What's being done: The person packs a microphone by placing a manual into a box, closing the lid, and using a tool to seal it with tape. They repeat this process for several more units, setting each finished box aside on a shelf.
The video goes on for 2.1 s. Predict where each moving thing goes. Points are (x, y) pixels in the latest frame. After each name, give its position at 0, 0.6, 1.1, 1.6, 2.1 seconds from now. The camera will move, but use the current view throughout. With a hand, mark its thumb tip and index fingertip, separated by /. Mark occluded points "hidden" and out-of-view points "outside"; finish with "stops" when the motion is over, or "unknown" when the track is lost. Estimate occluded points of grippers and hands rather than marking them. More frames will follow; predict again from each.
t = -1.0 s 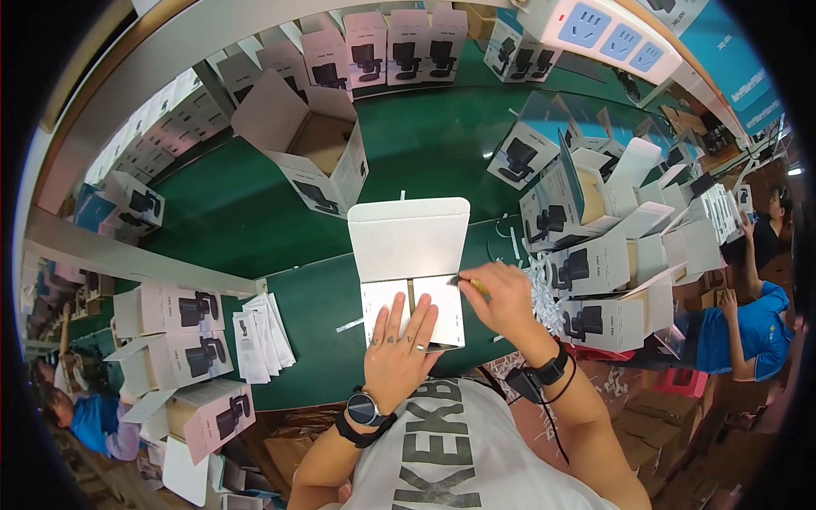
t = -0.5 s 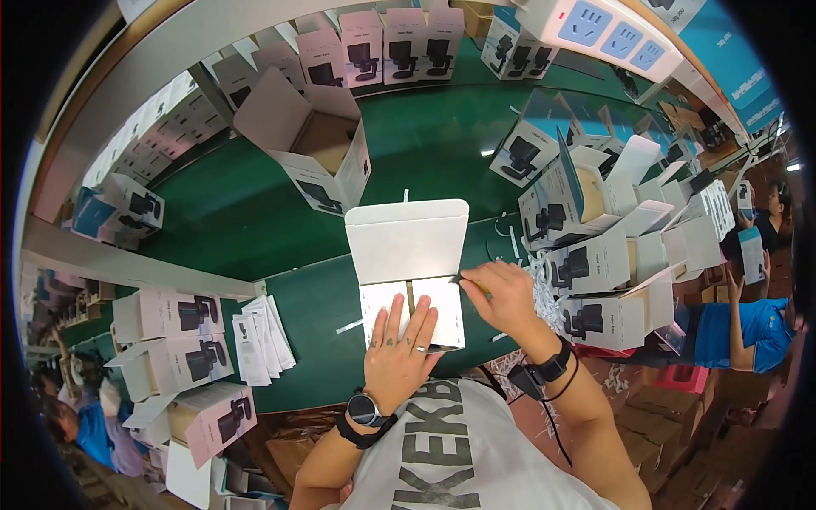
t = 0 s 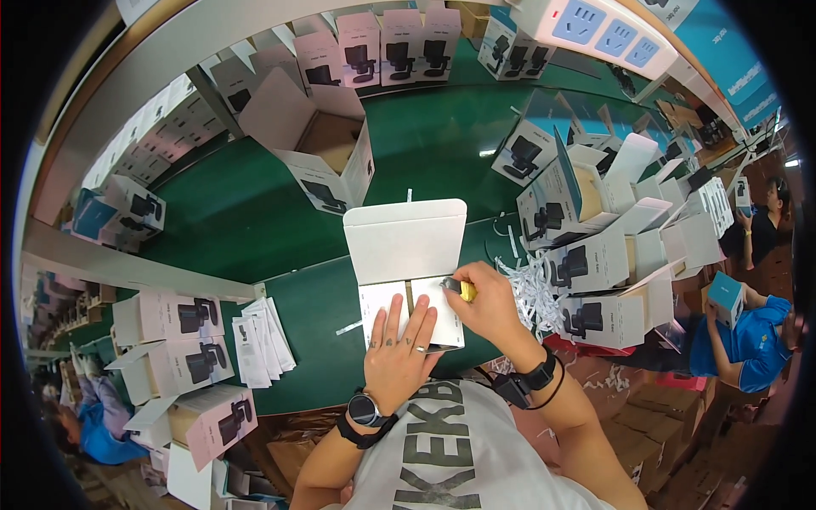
white microphone box with hinged lid: hidden (411, 291) (403, 285) (399, 298) (395, 313)
small yellow-handled tool: (460, 289) (530, 305) (371, 296) (516, 280) (478, 294)
white tape backing strip: (436, 283) (511, 297) hidden hidden hidden
white tape backing strip: hidden hidden (360, 302) (480, 285) hidden
right hand: (451, 292)/(458, 278) (523, 306)/(523, 296) (374, 298)/(373, 293) (490, 287)/(494, 276) (482, 249)/(464, 246)

